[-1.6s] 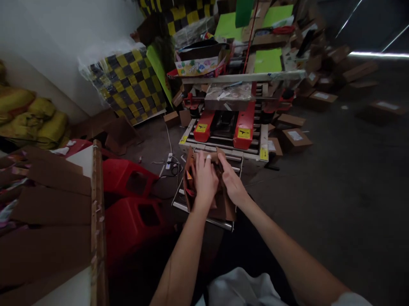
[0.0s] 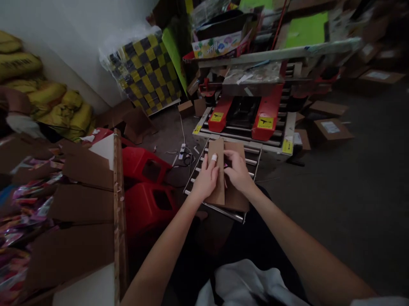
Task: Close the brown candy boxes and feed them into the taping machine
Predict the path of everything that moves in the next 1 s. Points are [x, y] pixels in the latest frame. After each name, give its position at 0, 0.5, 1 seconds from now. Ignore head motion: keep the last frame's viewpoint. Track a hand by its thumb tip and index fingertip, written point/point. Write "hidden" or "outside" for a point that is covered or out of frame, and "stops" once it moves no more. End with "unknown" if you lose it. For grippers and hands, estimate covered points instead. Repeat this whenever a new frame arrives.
right hand: [225, 168]/[222, 153] [215, 164]/[214, 160] [236, 162]/[235, 153]

